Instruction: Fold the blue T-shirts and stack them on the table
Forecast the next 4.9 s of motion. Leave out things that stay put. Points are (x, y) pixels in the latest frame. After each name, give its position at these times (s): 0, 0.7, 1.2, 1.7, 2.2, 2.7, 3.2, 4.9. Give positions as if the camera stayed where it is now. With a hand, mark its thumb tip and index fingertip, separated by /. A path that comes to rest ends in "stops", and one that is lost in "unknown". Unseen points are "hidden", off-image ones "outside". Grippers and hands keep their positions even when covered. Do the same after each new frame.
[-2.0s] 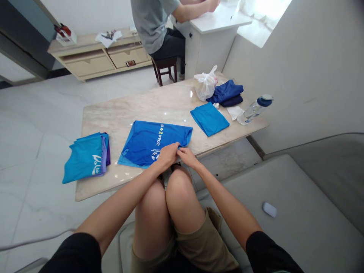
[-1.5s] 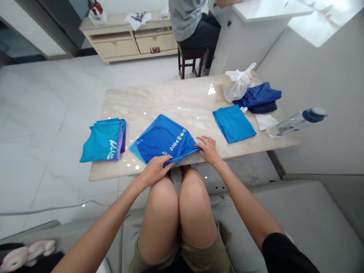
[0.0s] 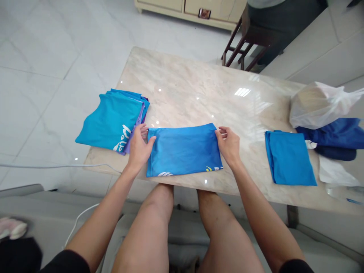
blue T-shirt with 2024 print: (184, 150) (195, 150) (194, 156) (200, 161) (203, 150) (206, 164) hidden (99, 125)
left hand: (156, 137)/(150, 127) (169, 162)/(173, 151) (167, 182)/(176, 172) (174, 173)/(174, 173) (172, 160)/(170, 157) outside outside/(132, 230) (120, 124)/(116, 110)
right hand: (217, 130)/(217, 129) (219, 145)/(213, 135) (206, 187)/(196, 181) (222, 180)/(217, 183) (221, 158)/(226, 157) (217, 160)/(215, 160) outside/(167, 250) outside

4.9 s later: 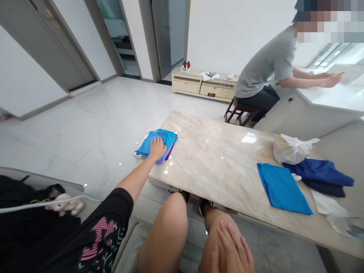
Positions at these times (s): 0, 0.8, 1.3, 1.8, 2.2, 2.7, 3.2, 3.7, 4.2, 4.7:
left hand: (164, 144)/(163, 137) (168, 140)/(167, 133) (197, 192)/(196, 188) (194, 209)/(194, 210) (189, 211)/(192, 209) (193, 214)/(194, 210) (192, 217)/(192, 210) (188, 215)/(189, 208) (188, 219)/(189, 209) (189, 225)/(192, 211)

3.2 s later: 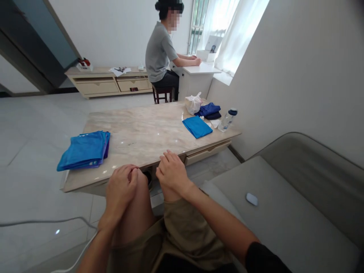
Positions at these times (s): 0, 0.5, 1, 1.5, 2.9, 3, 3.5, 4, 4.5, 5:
left hand: (135, 170)/(137, 169) (131, 171)/(135, 170) (132, 173)/(135, 170) (137, 177)/(138, 170) (127, 171)/(132, 169) (127, 171)/(131, 169) (127, 170)/(131, 170) (136, 165)/(135, 170) (134, 165)/(132, 170) (133, 166)/(130, 172)
right hand: (158, 167)/(158, 160) (163, 160)/(158, 161) (158, 165)/(158, 163) (155, 176)/(154, 163) (165, 157)/(161, 162) (166, 156)/(163, 161) (166, 156)/(162, 161) (159, 161)/(164, 160) (158, 160)/(164, 159) (161, 161)/(165, 161)

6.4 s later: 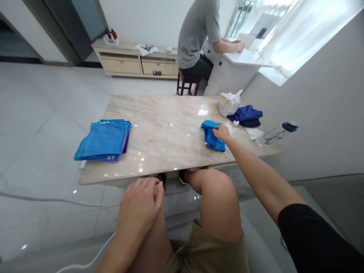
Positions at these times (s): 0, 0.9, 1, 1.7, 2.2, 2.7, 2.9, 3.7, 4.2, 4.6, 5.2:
bright blue T-shirt with chest logos: (213, 136) (191, 140) (192, 139) (190, 146) (182, 146) (184, 140) (181, 144) (180, 131) (179, 138) (179, 131) (179, 131)
left hand: (159, 182)/(159, 184) (172, 133)/(172, 135) (180, 121)/(177, 129) (184, 118)/(190, 127) (180, 124)/(183, 133) (189, 120)/(186, 131) (184, 127)/(179, 136) (152, 118)/(150, 123) (154, 129)/(150, 128) (142, 126)/(138, 126) (133, 116)/(130, 120)
right hand: (213, 130)/(212, 132) (187, 112)/(192, 122) (191, 110)/(194, 122) (185, 116)/(186, 126) (178, 118)/(183, 128) (189, 111)/(190, 123) (197, 110)/(198, 124) (211, 118)/(213, 121) (205, 124)/(206, 126) (224, 112)/(226, 117) (226, 109)/(227, 118)

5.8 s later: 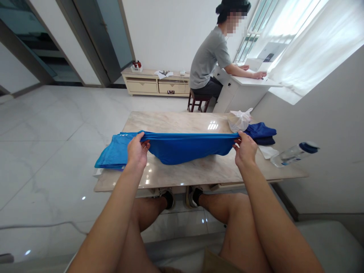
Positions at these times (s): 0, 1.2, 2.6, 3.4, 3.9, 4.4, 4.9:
bright blue T-shirt with chest logos: (189, 148) (184, 162) (178, 161) (180, 154) (184, 110) (187, 136) (193, 111)
left hand: (145, 131)/(141, 135) (153, 173)/(148, 169) (144, 144)/(142, 145) (107, 147)/(110, 145) unknown
right hand: (238, 131)/(239, 136) (220, 181)/(218, 171) (201, 156)/(201, 152) (259, 142)/(247, 139) outside unknown

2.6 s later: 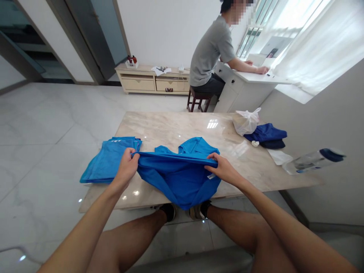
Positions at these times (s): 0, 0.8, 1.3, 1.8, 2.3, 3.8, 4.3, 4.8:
bright blue T-shirt with chest logos: (181, 173) (184, 170) (193, 116) (191, 144) (199, 113) (190, 156) (192, 162) (192, 167)
left hand: (139, 154)/(136, 154) (88, 165)/(93, 160) unknown
right hand: (208, 165)/(206, 160) (283, 153)/(267, 148) unknown

